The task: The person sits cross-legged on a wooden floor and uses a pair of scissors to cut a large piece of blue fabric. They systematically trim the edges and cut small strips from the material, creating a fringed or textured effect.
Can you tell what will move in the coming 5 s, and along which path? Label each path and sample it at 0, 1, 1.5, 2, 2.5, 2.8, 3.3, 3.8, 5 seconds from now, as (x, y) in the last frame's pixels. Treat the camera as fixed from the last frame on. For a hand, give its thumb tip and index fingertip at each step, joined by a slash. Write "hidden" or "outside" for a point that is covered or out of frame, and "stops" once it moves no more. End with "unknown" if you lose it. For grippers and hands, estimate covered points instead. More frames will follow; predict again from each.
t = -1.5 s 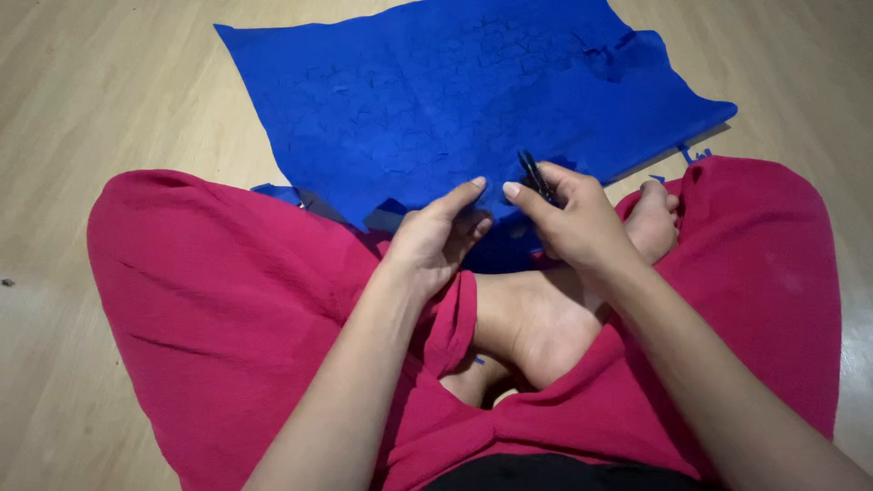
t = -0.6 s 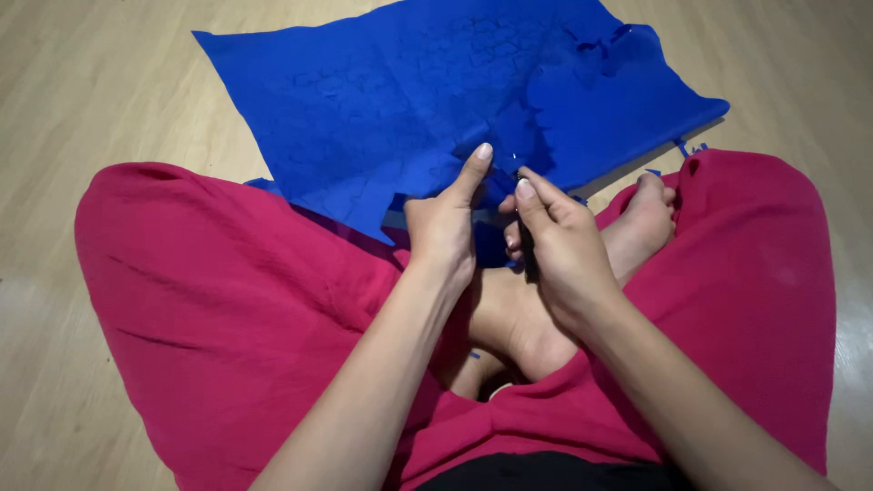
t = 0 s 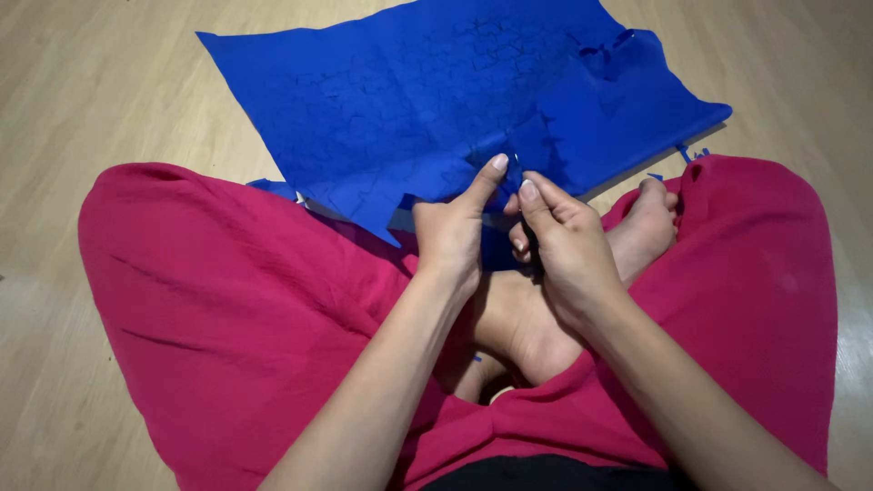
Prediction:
small black scissors: (529, 225) (533, 225) (533, 219) (532, 214) (535, 216) (533, 217) (529, 228) (565, 190) (545, 194)
left hand: (504, 155)/(486, 162) (513, 154)/(493, 159) (524, 161)/(508, 167) (529, 163)/(504, 161) (527, 157)/(510, 162) (529, 155)/(514, 164) (517, 160)/(497, 158) (508, 159)/(479, 156) (513, 145)/(492, 173)
right hand: (526, 184)/(522, 170) (531, 176)/(506, 188) (535, 173)/(517, 196) (540, 171)/(516, 179) (541, 169)/(522, 186) (539, 167)/(518, 186) (525, 187)/(515, 201) (524, 156)/(537, 173) (509, 168)/(517, 196)

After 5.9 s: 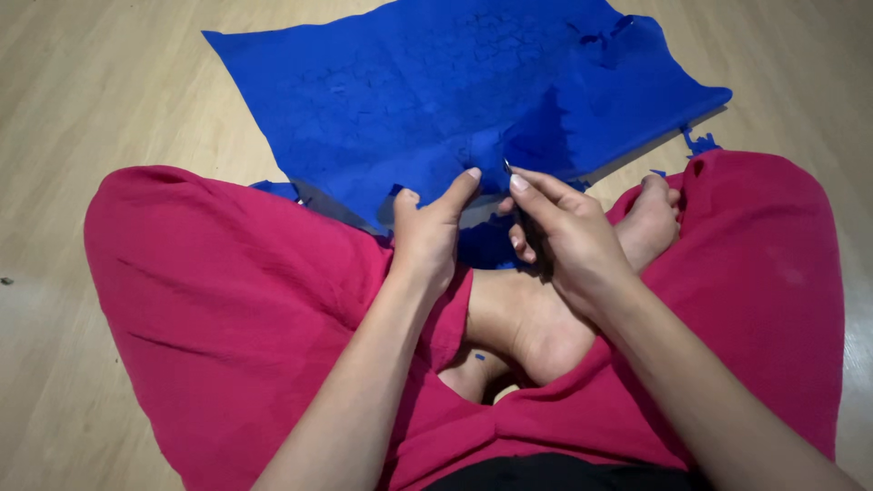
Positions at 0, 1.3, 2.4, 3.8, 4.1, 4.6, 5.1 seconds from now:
small black scissors: (525, 221) (516, 221) (524, 217) (523, 216) (524, 216) (525, 214) (545, 208)
left hand: (493, 157)/(455, 165) (498, 156)/(464, 180) (512, 159)/(492, 176) (511, 153)/(488, 169) (506, 154)/(477, 172) (520, 165)/(503, 181) (508, 156)/(476, 171)
right hand: (514, 180)/(505, 171) (518, 175)/(503, 184) (534, 170)/(514, 183) (530, 169)/(512, 183) (534, 168)/(515, 185) (538, 167)/(516, 178) (567, 167)/(538, 174)

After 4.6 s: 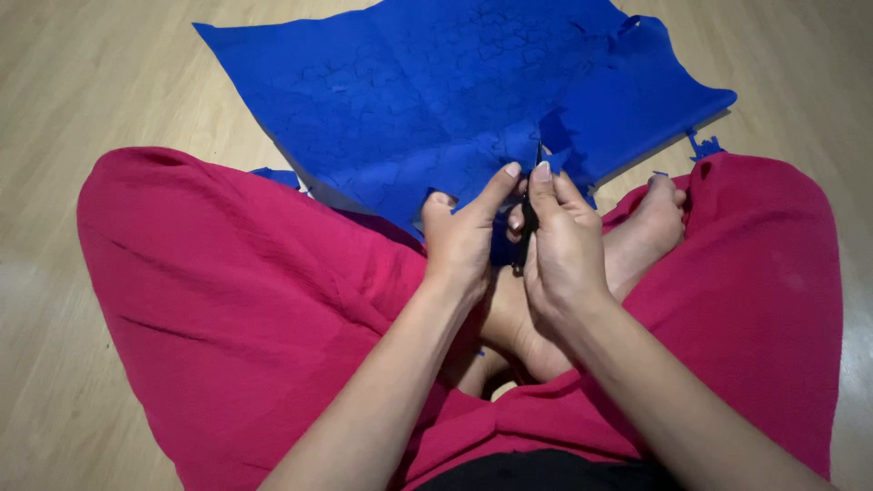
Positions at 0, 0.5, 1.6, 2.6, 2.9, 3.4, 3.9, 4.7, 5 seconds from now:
small black scissors: (528, 210) (548, 205) (534, 207) (527, 215) (524, 218) (526, 224) (530, 226) stops
left hand: (526, 161)/(507, 176) (514, 151)/(480, 166) (492, 167)/(463, 157) (492, 165)/(465, 162) (515, 164)/(483, 165) (513, 149)/(493, 178) (538, 154)/(510, 187) (531, 161)/(499, 191) (539, 168)/(520, 199)
right hand: (543, 163)/(521, 174) (572, 164)/(542, 171) (519, 180)/(505, 169) (518, 171)/(505, 163) (526, 170)/(520, 164) (540, 172)/(539, 162) (559, 178)/(569, 174) (564, 173)/(567, 166) (567, 177)/(572, 172)

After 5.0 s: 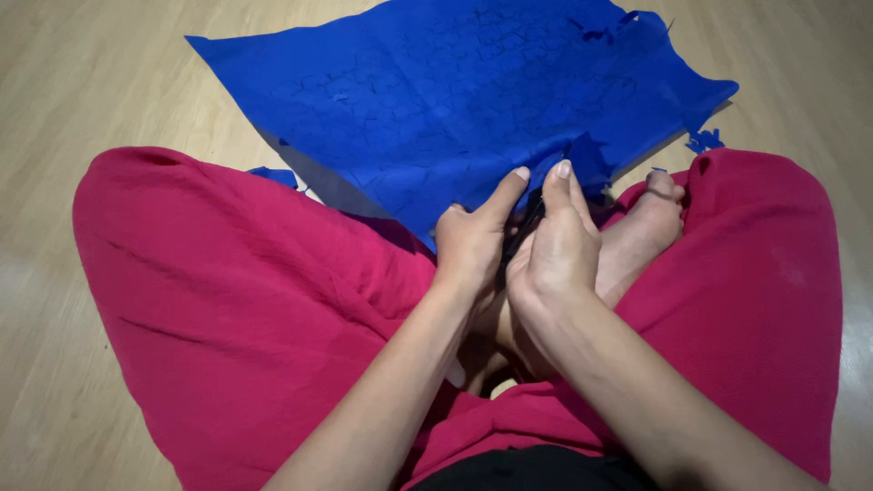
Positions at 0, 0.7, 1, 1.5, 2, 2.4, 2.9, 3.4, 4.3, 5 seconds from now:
small black scissors: (532, 218) (531, 219) (539, 213) (540, 213) (536, 211) (537, 212) (534, 211) (551, 212) (530, 197) (496, 221)
left hand: (537, 165)/(518, 196) (496, 162)/(478, 167) (507, 169)/(486, 170) (511, 171)/(489, 173) (512, 165)/(480, 164) (503, 171)/(477, 170) (502, 173)/(474, 177) (440, 172)/(435, 177) (449, 148)/(435, 146) (452, 157)/(432, 143)
right hand: (566, 174)/(570, 169) (532, 172)/(524, 162) (546, 169)/(531, 159) (547, 169)/(533, 154) (539, 170)/(526, 158) (540, 166)/(523, 163) (538, 167)/(524, 171) (551, 134)/(511, 176) (494, 185)/(484, 172) (480, 175)/(457, 178)

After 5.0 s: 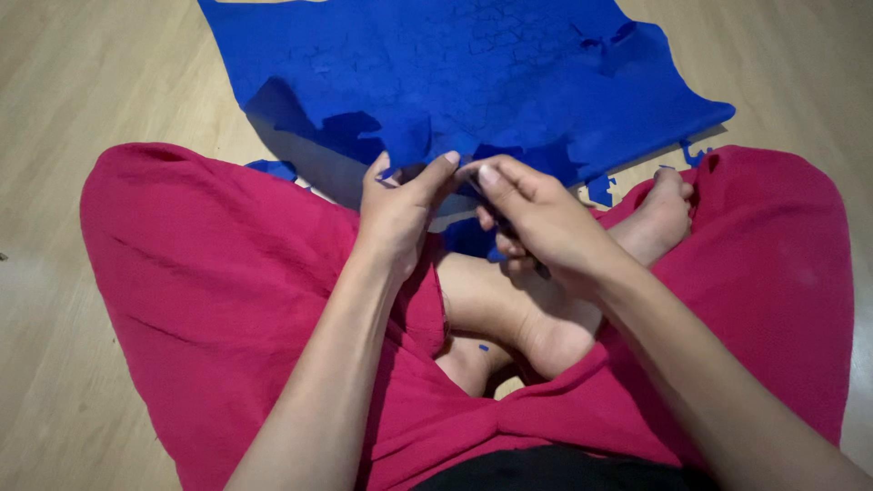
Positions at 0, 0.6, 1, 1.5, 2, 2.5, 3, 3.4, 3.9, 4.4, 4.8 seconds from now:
small black scissors: (499, 218) (515, 209) (519, 202) (523, 205) (535, 208) (535, 206) (537, 206) (543, 204) (529, 197) (533, 196) (531, 173)
left hand: (456, 153)/(436, 139) (473, 169)/(459, 161) (476, 169)/(467, 159) (467, 172)/(462, 157) (480, 185)/(478, 171) (485, 184)/(486, 175) (485, 195)/(484, 184) (486, 180)/(484, 174) (428, 126)/(442, 143) (471, 139)/(456, 156) (473, 148)/(446, 156)
right hand: (483, 172)/(460, 175) (502, 166)/(488, 171) (508, 159)/(497, 168) (500, 165)/(495, 187) (506, 181)/(511, 197) (508, 177)/(510, 196) (505, 182)/(513, 197) (522, 146)/(515, 187) (497, 110)/(478, 135) (498, 124)/(492, 157) (492, 116)/(487, 151)

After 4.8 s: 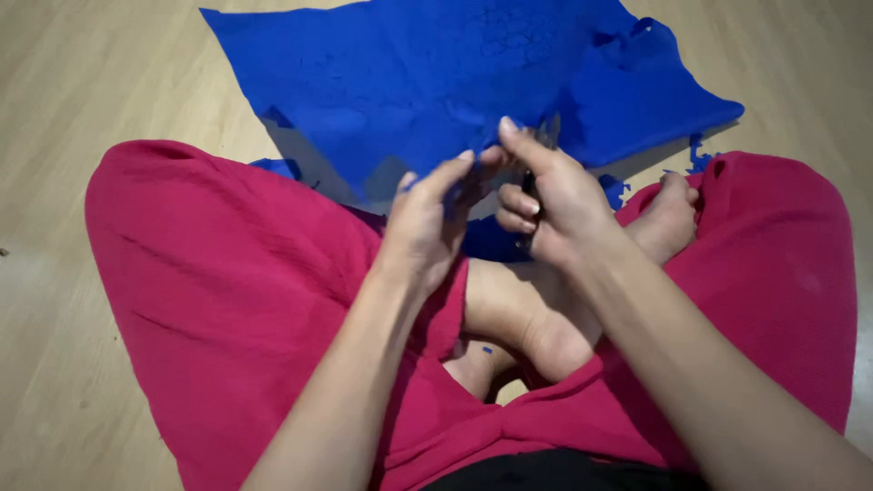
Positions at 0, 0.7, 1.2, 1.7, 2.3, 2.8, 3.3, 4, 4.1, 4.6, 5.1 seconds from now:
large blue fabric sheet: (461, 89) (461, 92) (462, 91) (460, 92) (462, 92) (462, 92) (462, 94) (459, 92) (459, 92) (468, 111) (463, 105)
small black scissors: (536, 173) (550, 203) (531, 218) (523, 215) (522, 215) (522, 214) (522, 215) (538, 219) (556, 214) (578, 161) (546, 232)
left hand: (478, 147)/(450, 155) (477, 132)/(461, 170) (482, 145)/(475, 177) (483, 147)/(486, 179) (483, 149)/(485, 183) (482, 147)/(488, 182) (495, 147)/(482, 178) (464, 143)/(475, 175) (467, 138)/(480, 172) (530, 145)/(502, 180) (511, 140)/(496, 162)
right hand: (497, 116)/(492, 151) (524, 128)/(512, 185) (513, 188)/(494, 188) (501, 184)/(484, 181) (502, 179)/(488, 171) (502, 179)/(490, 172) (501, 176)/(487, 172) (510, 171)/(498, 178) (531, 142)/(509, 167) (536, 160)/(547, 173) (548, 177)/(526, 181)

